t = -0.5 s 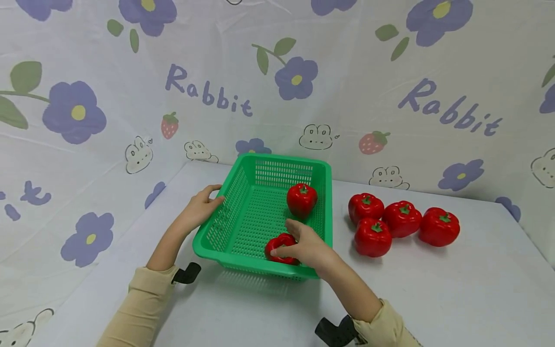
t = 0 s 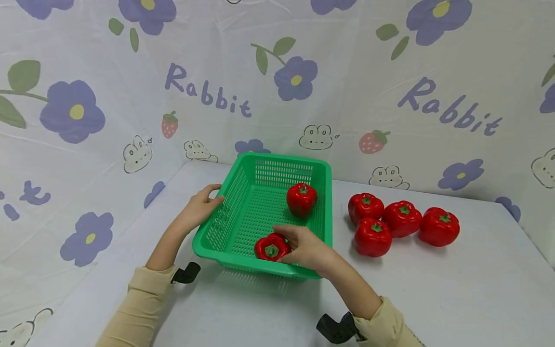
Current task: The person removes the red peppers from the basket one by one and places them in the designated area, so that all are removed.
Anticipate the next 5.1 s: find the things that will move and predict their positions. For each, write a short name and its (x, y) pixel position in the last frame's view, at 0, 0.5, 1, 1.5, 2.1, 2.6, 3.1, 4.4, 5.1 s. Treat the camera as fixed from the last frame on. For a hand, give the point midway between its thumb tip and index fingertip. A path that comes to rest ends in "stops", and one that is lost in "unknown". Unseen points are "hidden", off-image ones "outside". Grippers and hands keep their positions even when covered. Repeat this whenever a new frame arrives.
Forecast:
red bell pepper: (272, 250) (270, 249) (269, 249) (266, 249) stops

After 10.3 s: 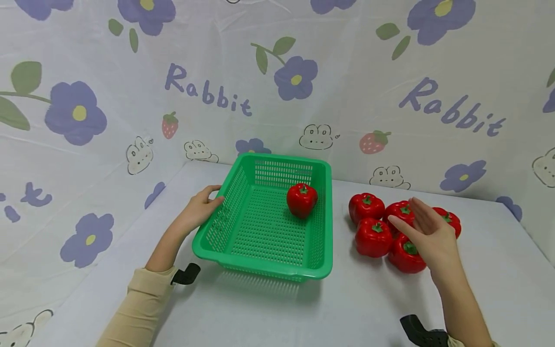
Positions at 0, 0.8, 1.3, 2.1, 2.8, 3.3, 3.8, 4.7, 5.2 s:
red bell pepper: (302, 200) (302, 200) (302, 200) (302, 200) (302, 200) (302, 200) (301, 203) (294, 204) (289, 195)
right hand: (397, 203) (360, 192) (336, 185) (313, 166) (301, 171) (300, 178) (302, 183) (298, 193) (295, 186)

